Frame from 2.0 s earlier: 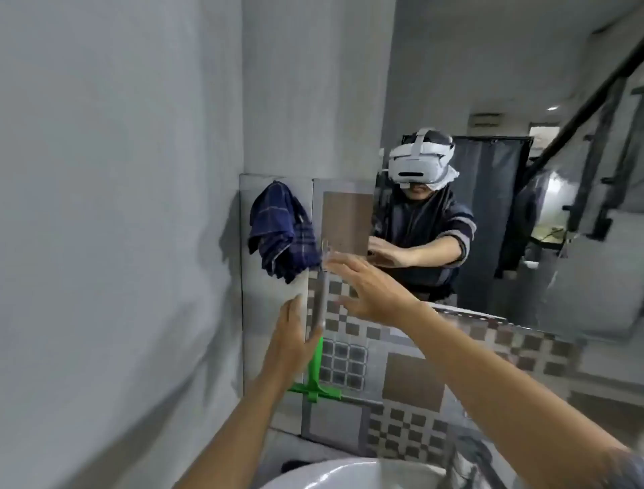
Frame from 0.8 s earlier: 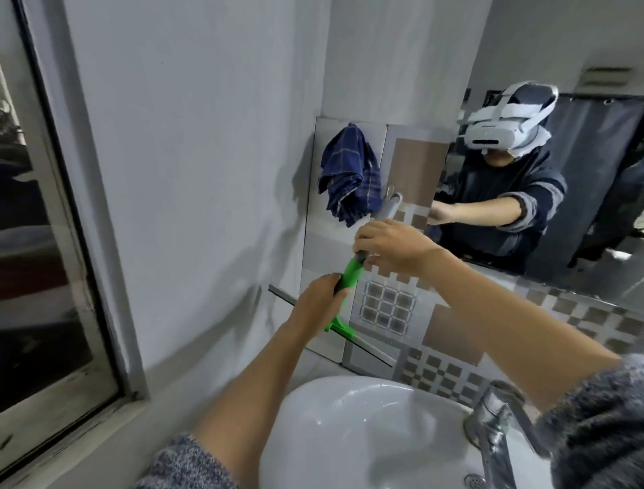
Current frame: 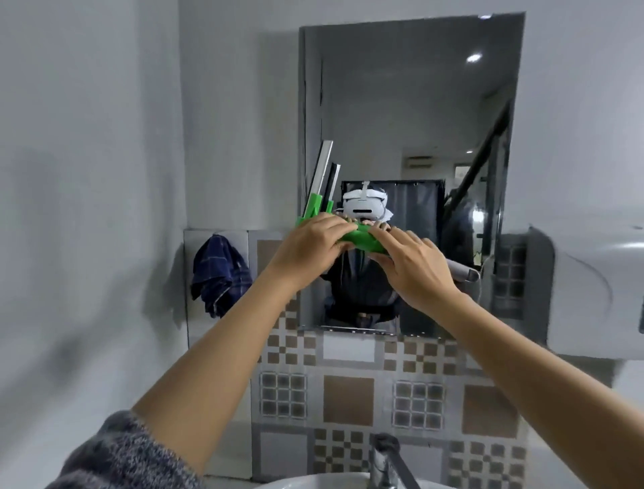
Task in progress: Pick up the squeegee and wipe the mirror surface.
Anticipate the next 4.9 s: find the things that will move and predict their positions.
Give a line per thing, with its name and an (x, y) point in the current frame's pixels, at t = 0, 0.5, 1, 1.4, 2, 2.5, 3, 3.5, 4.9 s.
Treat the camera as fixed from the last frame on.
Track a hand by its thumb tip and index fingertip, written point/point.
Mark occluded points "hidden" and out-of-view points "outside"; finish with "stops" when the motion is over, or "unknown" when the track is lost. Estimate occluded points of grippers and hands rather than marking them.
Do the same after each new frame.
green and gray squeegee: (360, 238) (361, 102) (341, 82) (356, 85) (432, 80) (482, 78) (505, 82) (499, 100) (419, 120)
left hand: (344, 244)/(351, 222) (345, 180)/(342, 168) (346, 224)/(326, 193) (347, 224)/(326, 193) (347, 224)/(325, 195) (347, 224)/(327, 196) (347, 224)/(327, 197) (345, 226)/(326, 196) (333, 238)/(324, 201)
right hand: (372, 253)/(371, 228) (378, 109)/(375, 94) (362, 85)/(351, 68) (376, 87)/(366, 71) (454, 85)/(446, 64) (508, 85)/(498, 70) (530, 91)/(523, 82) (518, 116)/(514, 113) (406, 128)/(422, 132)

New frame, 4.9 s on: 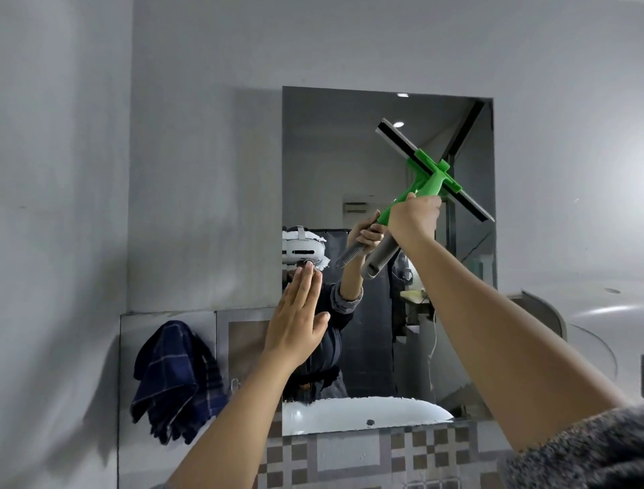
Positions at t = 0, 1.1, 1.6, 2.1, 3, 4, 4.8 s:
green and gray squeegee: (429, 190) (354, 201) (357, 213) (382, 211) (449, 240) (478, 285) (405, 299)
left hand: (326, 314)/(315, 270) (320, 324)/(311, 283) (320, 326)/(310, 286) (324, 324)/(310, 285) (329, 328)/(310, 287) (325, 332)/(308, 287) (313, 351)/(303, 307)
right hand: (412, 196)/(423, 199) (337, 215)/(356, 217) (354, 240)/(368, 221) (395, 226)/(394, 205) (462, 260)/(460, 235) (475, 306)/(481, 297) (387, 305)/(393, 314)

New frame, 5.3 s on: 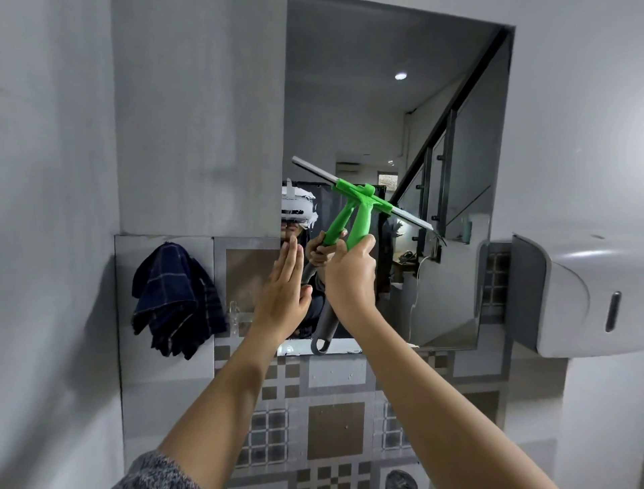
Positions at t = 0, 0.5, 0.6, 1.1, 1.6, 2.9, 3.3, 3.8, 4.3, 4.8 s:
green and gray squeegee: (359, 226) (358, 233) (360, 231) (372, 222) (392, 220) (454, 294) (416, 299) (365, 310) (348, 325) (351, 334)
left hand: (308, 287)/(297, 246) (306, 293)/(293, 254) (308, 295)/(292, 256) (310, 301)/(291, 263) (313, 300)/(292, 262) (300, 258)/(289, 221) (293, 233)/(287, 200) (289, 231)/(285, 198) (287, 231)/(285, 198) (287, 236)/(282, 204)
right hand: (343, 239)/(353, 243) (355, 262)/(374, 237) (362, 260)/(379, 234) (394, 249)/(394, 213) (415, 241)/(411, 210) (444, 312)/(449, 308) (397, 305)/(401, 309) (344, 321)/(358, 318) (327, 343)/(348, 332) (337, 358)/(360, 341)

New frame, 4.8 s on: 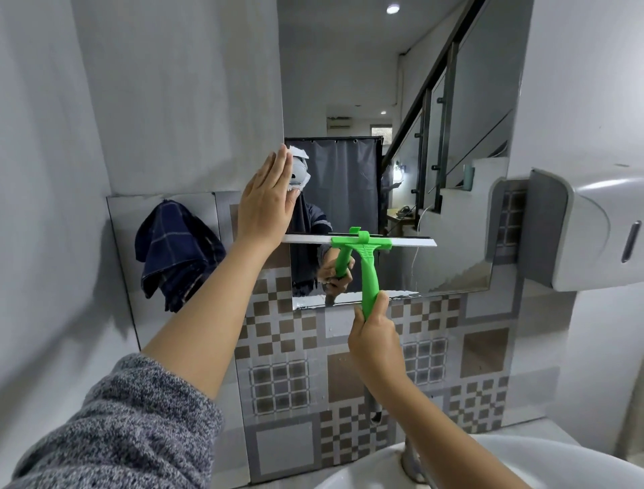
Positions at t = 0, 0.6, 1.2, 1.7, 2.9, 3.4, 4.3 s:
green and gray squeegee: (369, 283) (450, 274) (484, 278) (486, 297) (398, 337) (386, 343) (374, 364)
left hand: (294, 186)/(287, 151) (327, 207)/(311, 173) (310, 209)/(291, 178) (310, 211)/(291, 178) (298, 228)/(286, 188) (298, 234)/(287, 196) (332, 272)/(330, 247)
right hand: (357, 307)/(378, 289) (463, 291)/(461, 263) (488, 299)/(493, 271) (480, 317)/(485, 305) (385, 347)/(387, 350) (376, 362)/(379, 354) (373, 385)/(376, 362)

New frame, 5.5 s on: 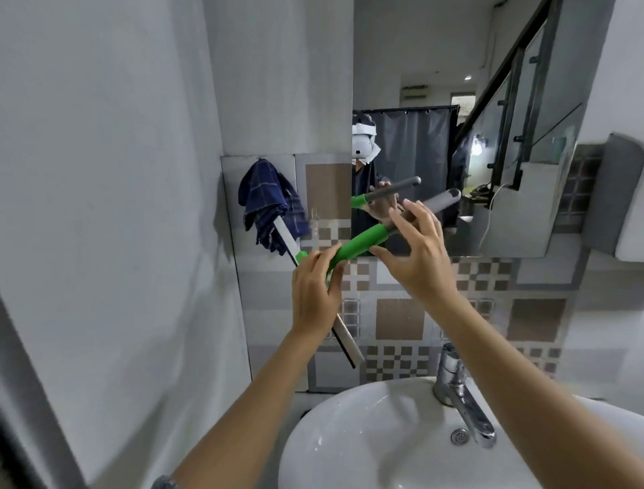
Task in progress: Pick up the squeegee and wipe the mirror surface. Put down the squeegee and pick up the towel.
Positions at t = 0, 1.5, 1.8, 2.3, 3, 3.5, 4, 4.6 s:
green and gray squeegee: (360, 243) (309, 317) (311, 316) (319, 320) stops
blue plaid towel: (271, 205) (271, 205) (271, 205) (271, 205) (275, 206) (257, 188) (337, 211) (488, 245)
left hand: (345, 262)/(338, 245) (312, 339)/(304, 318) (316, 330)/(309, 312) (268, 269)/(256, 254) (272, 205)/(255, 182) (233, 156)/(226, 135) (314, 144)/(322, 131) (462, 193)/(466, 178)
right hand: (373, 248)/(392, 211) (306, 306)/(319, 269) (309, 304)/(318, 269) (315, 252)/(324, 231) (271, 176)/(256, 163) (257, 136)/(252, 136) (348, 159)/(347, 151) (518, 196)/(519, 184)

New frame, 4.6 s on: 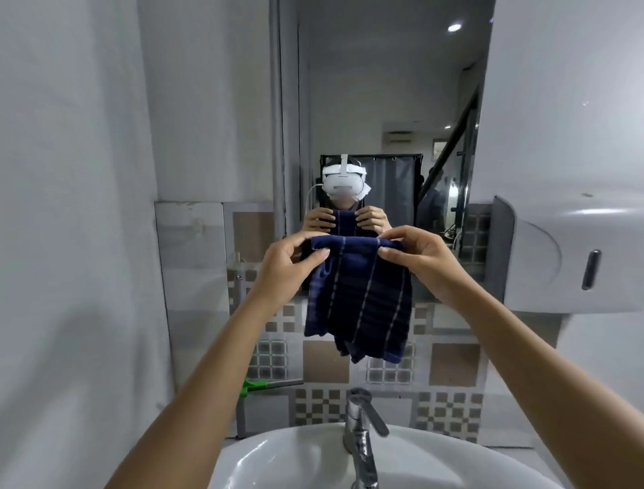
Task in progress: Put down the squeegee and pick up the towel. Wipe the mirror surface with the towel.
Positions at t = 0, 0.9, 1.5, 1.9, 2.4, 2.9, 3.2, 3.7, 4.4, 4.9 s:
blue plaid towel: (358, 296) (321, 210) (329, 141) (326, 109) (321, 109) (310, 115) (307, 103) (299, 41) (430, 53) (321, 88)
left hand: (329, 249)/(334, 236) (305, 154)/(307, 145) (307, 103)/(300, 79) (299, 70)/(296, 48) (306, 85)/(302, 58) (296, 91)/(298, 59) (284, 105)/(278, 78) (299, 127)/(283, 99) (300, 129)/(284, 102) (296, 175)/(280, 147)
right hand: (378, 254)/(377, 244) (333, 157)/(327, 147) (331, 85)/(328, 81) (327, 56)/(321, 47) (328, 65)/(325, 47) (311, 91)/(331, 63) (299, 83)/(334, 54) (274, 9)/outside (422, 11)/outside (307, 56)/(338, 22)

